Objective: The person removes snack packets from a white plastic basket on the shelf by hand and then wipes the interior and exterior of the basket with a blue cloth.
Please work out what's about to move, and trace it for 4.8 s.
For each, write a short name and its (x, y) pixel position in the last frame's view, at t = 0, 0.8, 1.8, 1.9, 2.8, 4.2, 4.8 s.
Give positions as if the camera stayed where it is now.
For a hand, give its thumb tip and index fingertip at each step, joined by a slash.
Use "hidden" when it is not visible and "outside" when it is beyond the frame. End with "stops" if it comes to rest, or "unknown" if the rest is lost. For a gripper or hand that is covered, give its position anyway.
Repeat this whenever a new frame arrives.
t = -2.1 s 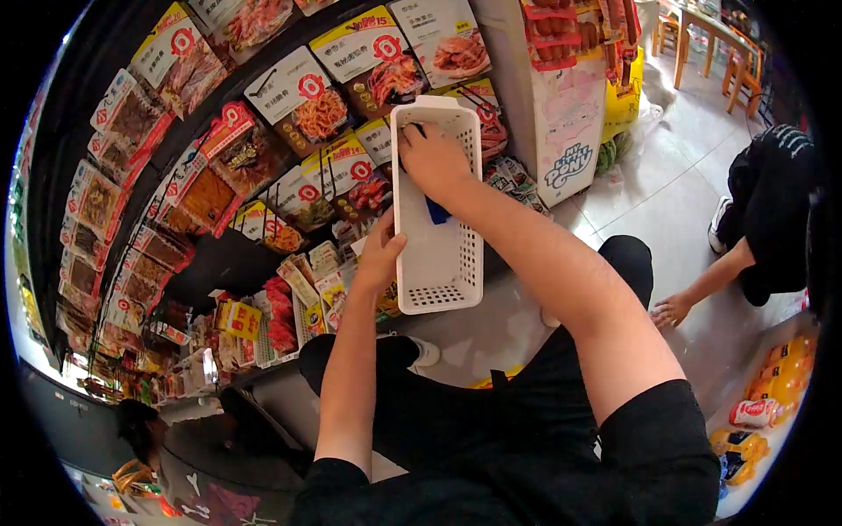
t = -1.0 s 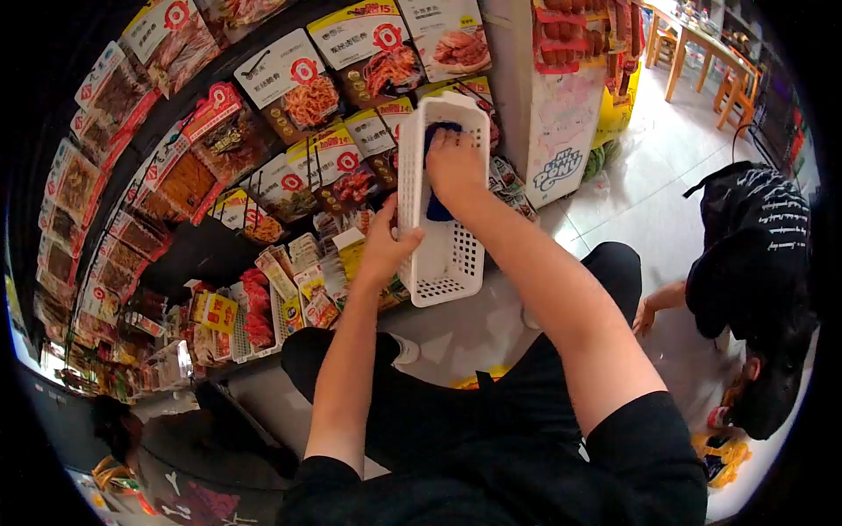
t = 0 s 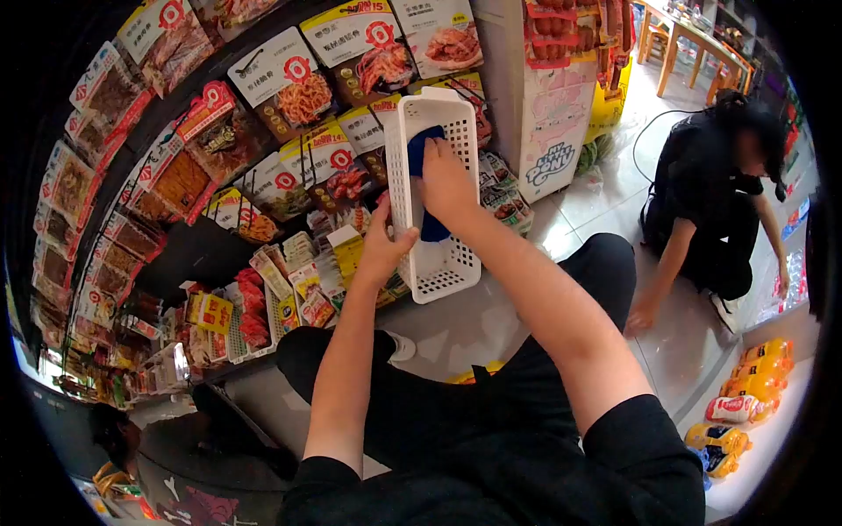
blue cloth: (428, 181) (427, 175) (431, 179) (427, 173) (401, 175) (418, 216) (410, 258)
left hand: (416, 232)/(392, 197) (415, 230)/(394, 189) (425, 243)/(392, 197) (421, 240)/(390, 195) (395, 231)/(397, 207) (400, 217)/(398, 201) (400, 216)/(390, 186)
right hand: (423, 178)/(433, 144) (430, 160)/(438, 131) (421, 154)/(441, 120) (418, 153)/(430, 118) (406, 202)/(401, 171) (424, 177)/(419, 178) (409, 233)/(406, 230)

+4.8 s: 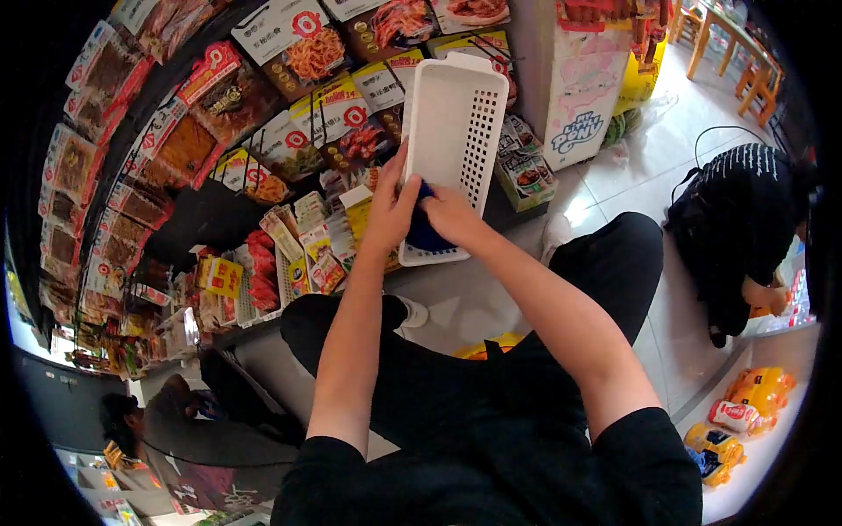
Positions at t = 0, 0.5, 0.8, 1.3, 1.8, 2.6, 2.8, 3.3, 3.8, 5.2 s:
white plastic basket: (450, 155) (458, 163) (444, 146) (442, 148) (437, 139) (421, 138) (433, 132) (429, 123) (440, 106) (496, 81)
blue cloth: (425, 224) (478, 107) (438, 186) (440, 152) (439, 167) (405, 139) (421, 191) (463, 226) (476, 196) (485, 180)
left hand: (416, 178)/(405, 145) (441, 184)/(429, 143) (425, 178)/(409, 140) (421, 176)/(396, 136) (417, 179)/(391, 133) (396, 169)/(373, 138) (405, 174)/(383, 133) (412, 175)/(391, 127) (428, 170)/(404, 122) (474, 153)/(448, 102)
right hand: (425, 197)/(423, 192) (451, 138)/(458, 113) (419, 207)/(422, 197) (435, 139)/(443, 128) (442, 136)/(446, 121) (406, 171)/(396, 132) (413, 226)/(401, 205) (463, 190)/(466, 189) (430, 190)/(435, 160) (443, 179)/(440, 165)

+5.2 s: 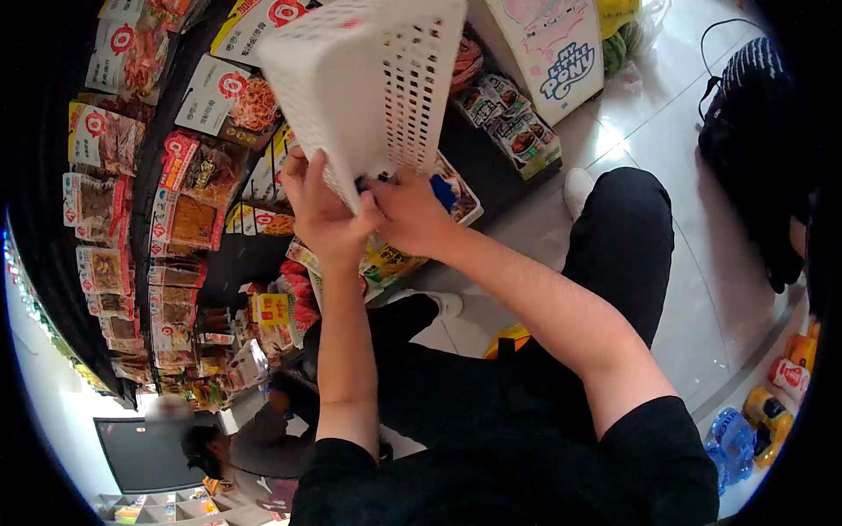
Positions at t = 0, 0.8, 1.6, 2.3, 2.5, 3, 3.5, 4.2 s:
white plastic basket: (366, 95) (306, 123) (334, 108) (393, 148) (446, 178) (387, 184) (367, 214) (394, 217)
blue cloth: (428, 191) (398, 170) (405, 225) (391, 198) (400, 161) (414, 260) (402, 147) (435, 225)
left hand: (369, 192)/(321, 151) (317, 192)/(273, 159) (335, 166)/(294, 140) (378, 189)/(356, 166) (426, 222)/(411, 192) (379, 214)/(351, 187) (361, 232)/(333, 189) (401, 236)/(385, 192)
right hand: (378, 209)/(372, 193) (396, 194)/(385, 163) (403, 189)/(396, 183) (387, 193)/(379, 193) (402, 139)/(387, 148) (397, 258)/(411, 260) (399, 185)/(371, 154) (436, 236)/(424, 215)

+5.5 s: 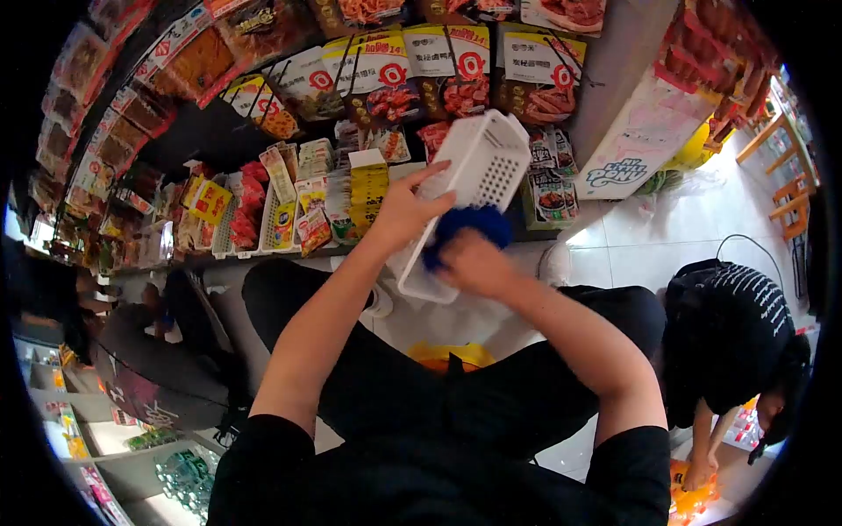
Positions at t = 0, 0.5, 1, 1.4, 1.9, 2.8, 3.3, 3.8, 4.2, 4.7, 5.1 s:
white plastic basket: (464, 201) (429, 198) (422, 200) (444, 229) (448, 233) (454, 242) (455, 221) (457, 258) (448, 204) (417, 223) (416, 247)
blue cloth: (468, 234) (548, 198) (486, 241) (476, 226) (504, 172) (531, 191) (513, 183) (438, 247) (428, 252) (424, 249) (452, 263)
left hand: (452, 201)/(447, 170) (394, 182)/(409, 182) (405, 217)/(409, 201) (431, 248)/(438, 225) (434, 247)/(441, 226) (423, 259)/(440, 222) (433, 223)/(422, 190) (441, 195)/(435, 177) (428, 173)/(413, 174) (395, 182)/(424, 183) (427, 210)/(437, 206)
right hand: (442, 279)/(449, 267) (582, 166)/(558, 162) (464, 271)/(461, 234) (481, 236)/(475, 207) (511, 156)/(509, 165) (529, 145)/(533, 138) (519, 146)/(532, 129) (444, 236)/(438, 207) (441, 246)/(429, 219) (438, 249)/(422, 216) (464, 214)/(457, 183)

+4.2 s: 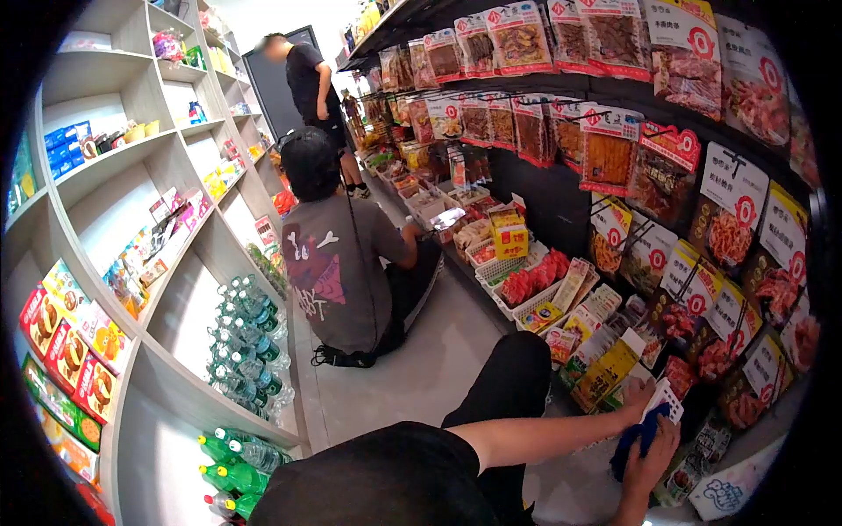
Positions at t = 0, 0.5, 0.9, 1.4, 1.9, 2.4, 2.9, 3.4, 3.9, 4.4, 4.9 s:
white plastic basket: (645, 421) (636, 416) (624, 429) (612, 433) (628, 437) (625, 450) (654, 437) (644, 446) (645, 463) (647, 404) (663, 410)
blue cloth: (637, 438) (630, 434) (617, 457) (623, 460) (621, 453) (627, 454) (643, 468) (640, 463) (653, 458) (657, 463) (672, 454)
left hand: (658, 391)/(648, 382) (655, 383)/(661, 398) (656, 416)/(655, 418) (656, 425)/(652, 421) (657, 415)/(650, 422) (653, 424)/(644, 427) (635, 457)/(643, 447) (624, 455)/(635, 445) (628, 454)/(632, 449) (634, 343)/(639, 348) (650, 367)/(655, 372)
right hand: (643, 441)/(658, 422) (633, 442)/(650, 416) (655, 436)/(671, 415) (650, 442)/(664, 424) (634, 443)/(657, 424) (644, 447)/(654, 439) (645, 445)/(654, 430) (640, 450)/(657, 428) (646, 442)/(662, 425) (661, 443)/(676, 432) (669, 438)/(686, 423)

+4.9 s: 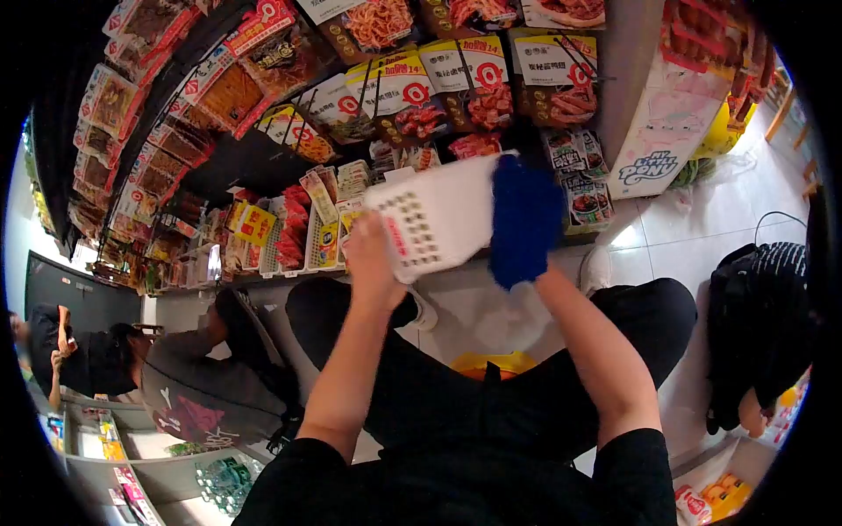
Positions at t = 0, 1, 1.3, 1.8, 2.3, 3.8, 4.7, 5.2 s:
white plastic basket: (441, 217) (448, 232) (454, 216) (458, 207) (483, 266) (548, 235) (394, 225) (442, 240)
blue cloth: (525, 221) (526, 227) (530, 228) (495, 214) (507, 228) (630, 253) (526, 228) (548, 288)
left hand: (369, 210)/(387, 203) (402, 223)/(417, 202) (409, 209)/(431, 196) (443, 176)/(457, 163) (455, 240)/(454, 216) (431, 330)/(454, 329) (314, 213)/(318, 207) (386, 189)/(398, 184)
right hand: (501, 215)/(502, 185) (493, 201)/(503, 169) (495, 190)/(501, 153) (499, 232)/(487, 178) (497, 216)/(487, 185) (635, 178)/(605, 156) (508, 209)/(501, 176) (535, 277)/(514, 250)

